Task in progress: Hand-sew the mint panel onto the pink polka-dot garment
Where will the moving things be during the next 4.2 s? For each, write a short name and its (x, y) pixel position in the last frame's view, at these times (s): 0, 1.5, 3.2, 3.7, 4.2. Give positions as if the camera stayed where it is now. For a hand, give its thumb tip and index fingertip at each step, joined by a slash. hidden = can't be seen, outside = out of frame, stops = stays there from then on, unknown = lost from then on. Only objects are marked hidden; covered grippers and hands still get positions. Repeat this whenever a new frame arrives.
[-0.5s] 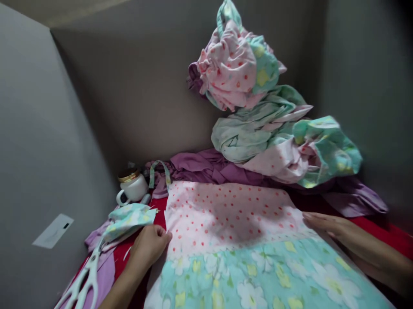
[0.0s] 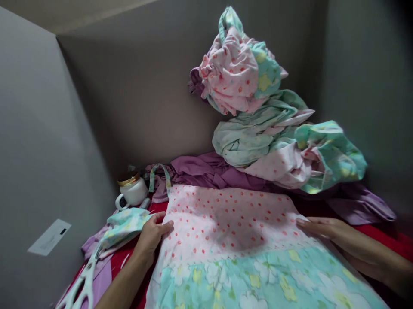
pink polka-dot and mint garment: (239, 256) (239, 254) (305, 292) (310, 297) (317, 304)
left hand: (175, 222)/(167, 214) (178, 220)/(169, 212) (249, 166)/(242, 172) unknown
right hand: (296, 224)/(298, 232) (281, 203)/(276, 207) unknown

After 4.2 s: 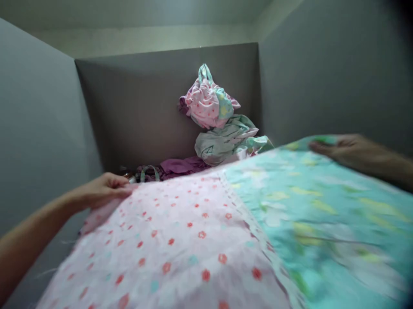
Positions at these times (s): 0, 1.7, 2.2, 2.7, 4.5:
pink polka-dot and mint garment: (242, 227) (220, 222) stops
thin white thread: hidden (213, 192) (219, 178) (216, 175) (259, 124)
right hand: (297, 161)/(300, 168) (216, 191)/(219, 195) (234, 145)/(235, 145) (237, 104)/(232, 105) (258, 124)/(259, 126)

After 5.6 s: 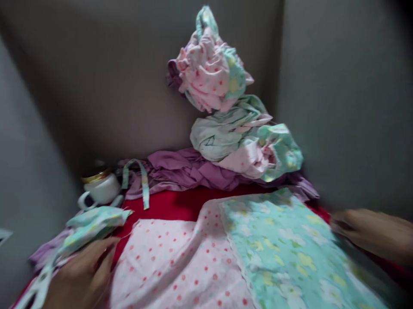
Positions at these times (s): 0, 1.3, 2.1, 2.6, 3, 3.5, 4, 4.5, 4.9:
small mint floral panel: (94, 225) (94, 225) (94, 225) (32, 186) (122, 211) (203, 234) (211, 236) (205, 208) (201, 211)

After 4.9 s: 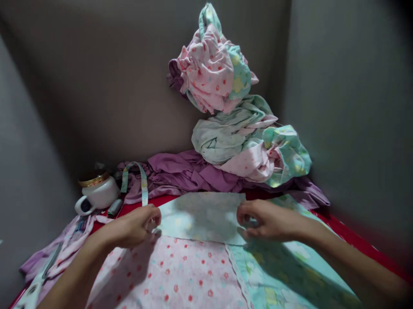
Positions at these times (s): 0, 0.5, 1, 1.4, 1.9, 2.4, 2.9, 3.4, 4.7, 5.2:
small mint floral panel: (203, 217) (207, 218) (209, 217) (197, 205) (183, 226) (204, 257) (197, 258) (194, 259) (199, 291) (208, 240)
left hand: (147, 232)/(157, 228) (166, 240)/(161, 240) (182, 231)/(179, 234) (152, 215)/(151, 218) unknown
right hand: (249, 233)/(242, 225) (255, 244)/(249, 251) (246, 238)/(244, 243) (238, 208)/(239, 212) (252, 189)/(251, 192) (238, 219)/(235, 217) (238, 218)/(236, 215) (239, 215)/(240, 216) outside/(195, 260) (234, 215)/(236, 220)

